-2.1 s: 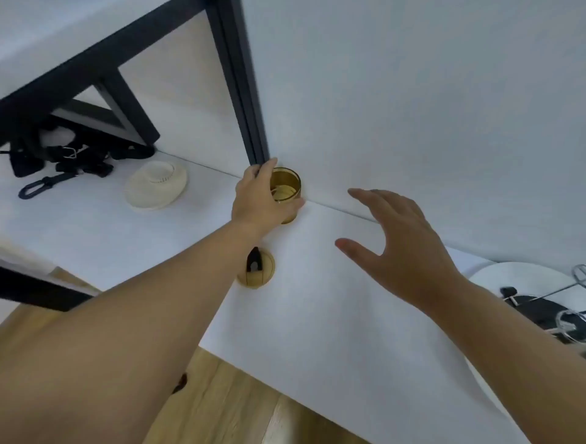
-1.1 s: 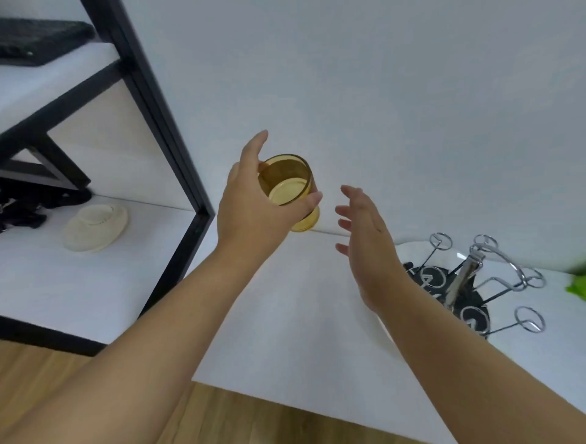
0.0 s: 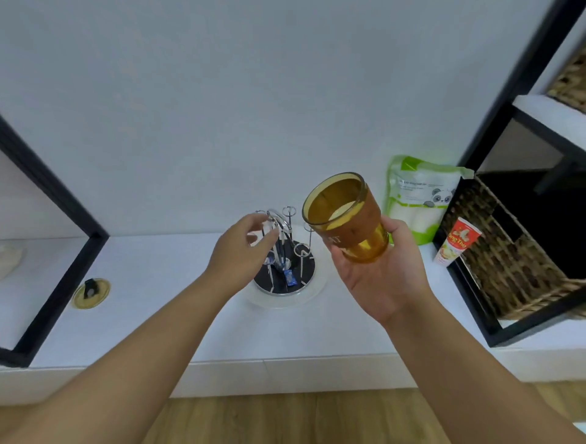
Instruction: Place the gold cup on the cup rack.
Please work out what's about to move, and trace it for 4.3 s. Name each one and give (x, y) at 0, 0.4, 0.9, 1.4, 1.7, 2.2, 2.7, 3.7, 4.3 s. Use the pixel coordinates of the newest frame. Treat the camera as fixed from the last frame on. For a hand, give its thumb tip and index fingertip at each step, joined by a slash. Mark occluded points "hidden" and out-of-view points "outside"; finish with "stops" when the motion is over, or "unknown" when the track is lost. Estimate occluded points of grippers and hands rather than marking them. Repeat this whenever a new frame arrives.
amber glass cup with brown sleeve: (347, 218) (360, 242) (335, 248) (290, 251) (277, 255) (270, 266) (269, 268) (252, 265) (251, 252)
left hand: (275, 229)/(270, 216) (280, 255)/(272, 248) (266, 251)/(263, 244) (256, 247)/(258, 240) (255, 246)/(256, 239) (256, 245)/(258, 236) (256, 245)/(258, 236) (242, 231)/(255, 225) (255, 244)/(250, 228)
right hand: (371, 217)/(340, 218) (382, 239)/(368, 236) (350, 241)/(364, 223) (283, 253)/(326, 201) (270, 257)/(294, 207) (268, 270)/(279, 211) (270, 271)/(270, 216) (269, 268)/(279, 216) (293, 264)/(295, 236)

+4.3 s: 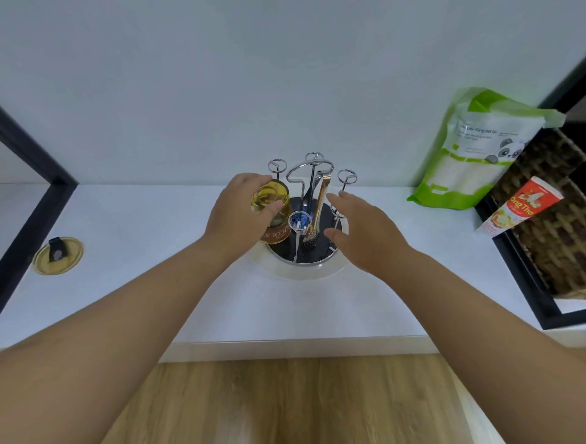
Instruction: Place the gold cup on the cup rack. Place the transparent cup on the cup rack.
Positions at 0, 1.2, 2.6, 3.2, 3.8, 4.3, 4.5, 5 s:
right hand: (329, 228)/(330, 192) (346, 219)/(337, 202) unknown

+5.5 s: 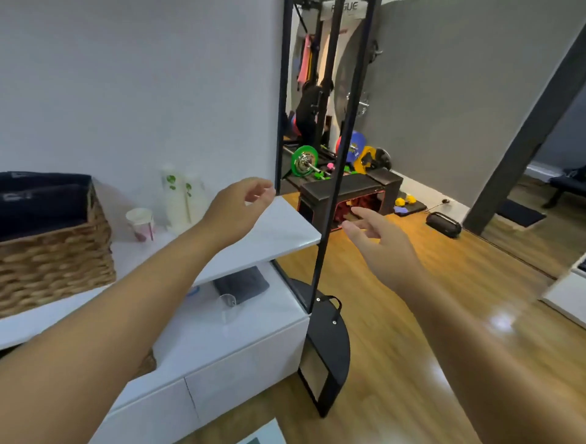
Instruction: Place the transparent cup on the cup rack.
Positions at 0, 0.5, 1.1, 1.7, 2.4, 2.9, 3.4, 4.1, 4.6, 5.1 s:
clear glass cup with panda print: (228, 307) (228, 307) (228, 307) (228, 307) (229, 307) (235, 311) (198, 311) outside hidden hidden
left hand: (271, 190)/(273, 185) (246, 263)/(248, 255) (243, 316)/(230, 302) (244, 312)/(214, 295) (241, 307)/(215, 292) (248, 310)/(221, 293) (219, 310)/(180, 286) unknown
right hand: (348, 220)/(353, 205) (283, 254)/(287, 241) (262, 305)/(264, 295) (253, 319)/(257, 307) (256, 316)/(259, 307) (251, 301)/(248, 298) (222, 293)/(194, 303) outside unknown

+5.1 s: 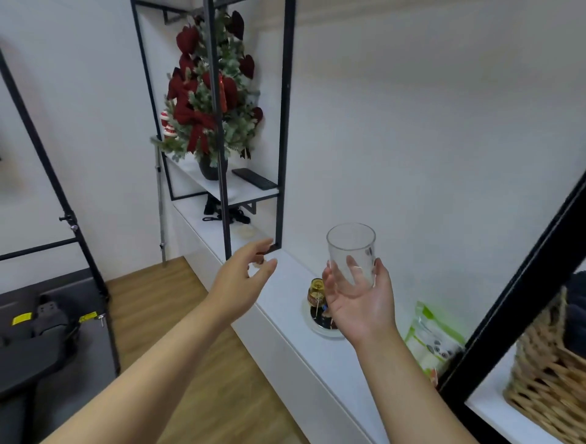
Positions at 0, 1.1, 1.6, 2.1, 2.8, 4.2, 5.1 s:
clear glass cup with panda print: (353, 258) (363, 236) (361, 270) (333, 294) (320, 291) (314, 300) (314, 299)
left hand: (273, 258)/(273, 239) (308, 220)/(315, 213) (316, 259)/(322, 252) (315, 277)/(322, 267) (318, 283)/(322, 281) stops
right hand: (367, 256)/(341, 257) (382, 241)/(373, 245) (380, 275)/(371, 279) (347, 299)/(341, 302) (329, 288)/(345, 290) (311, 300)/(324, 291) (307, 303)/(331, 291)

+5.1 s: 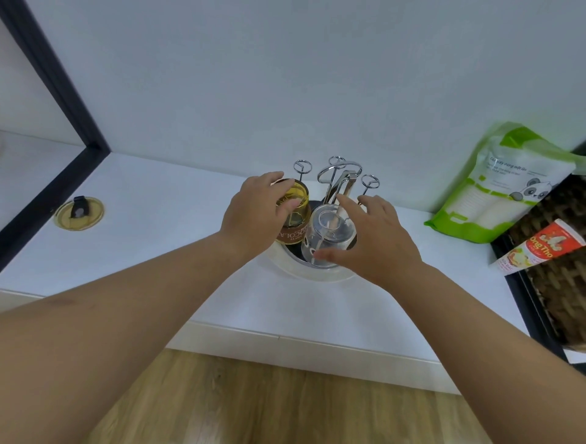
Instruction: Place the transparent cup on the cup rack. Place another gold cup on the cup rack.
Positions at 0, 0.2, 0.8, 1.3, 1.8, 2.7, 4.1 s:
amber glass cup with brown sleeve: (292, 211) (288, 205) (297, 175) (297, 175) (297, 175) (297, 175) hidden
clear glass cup with panda print: (328, 234) (320, 233) (303, 221) (301, 218) (297, 212) hidden hidden
left hand: (293, 196)/(290, 179) (287, 190)/(286, 175) (313, 217)/(306, 186) (309, 218)/(300, 186) (302, 210)/(300, 183) unknown
right hand: (313, 252)/(339, 192) (311, 260)/(336, 196) (317, 254)/(339, 179) (339, 235)/(345, 206) (335, 244)/(342, 206) unknown

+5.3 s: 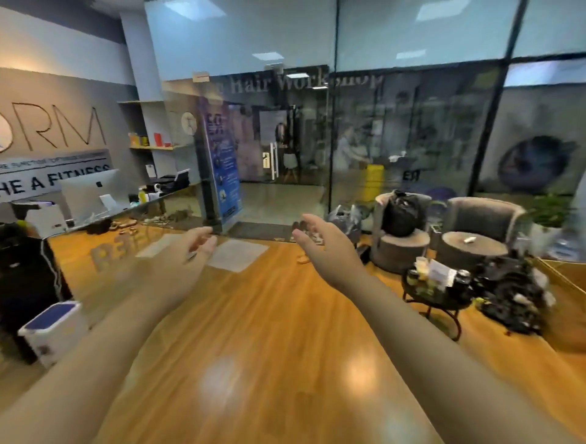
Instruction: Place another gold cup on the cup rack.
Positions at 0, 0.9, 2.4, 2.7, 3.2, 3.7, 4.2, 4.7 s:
pale gold glass cup: hidden (433, 287) (433, 287) (433, 287) (433, 287) (435, 287) (439, 262) (448, 211)
left hand: (213, 237)/(215, 228) (374, 194)/(376, 193) (436, 255)/(436, 245) (437, 272)/(437, 263) (439, 285)/(438, 273) (438, 288)/(436, 275) (442, 262)/(438, 251) (453, 211)/(448, 200)
right hand: (295, 229)/(303, 214) (406, 199)/(414, 197) (443, 251)/(451, 249) (442, 264)/(450, 263) (440, 275)/(447, 275) (440, 278)/(447, 278) (449, 260)/(452, 261) (456, 212)/(449, 214)

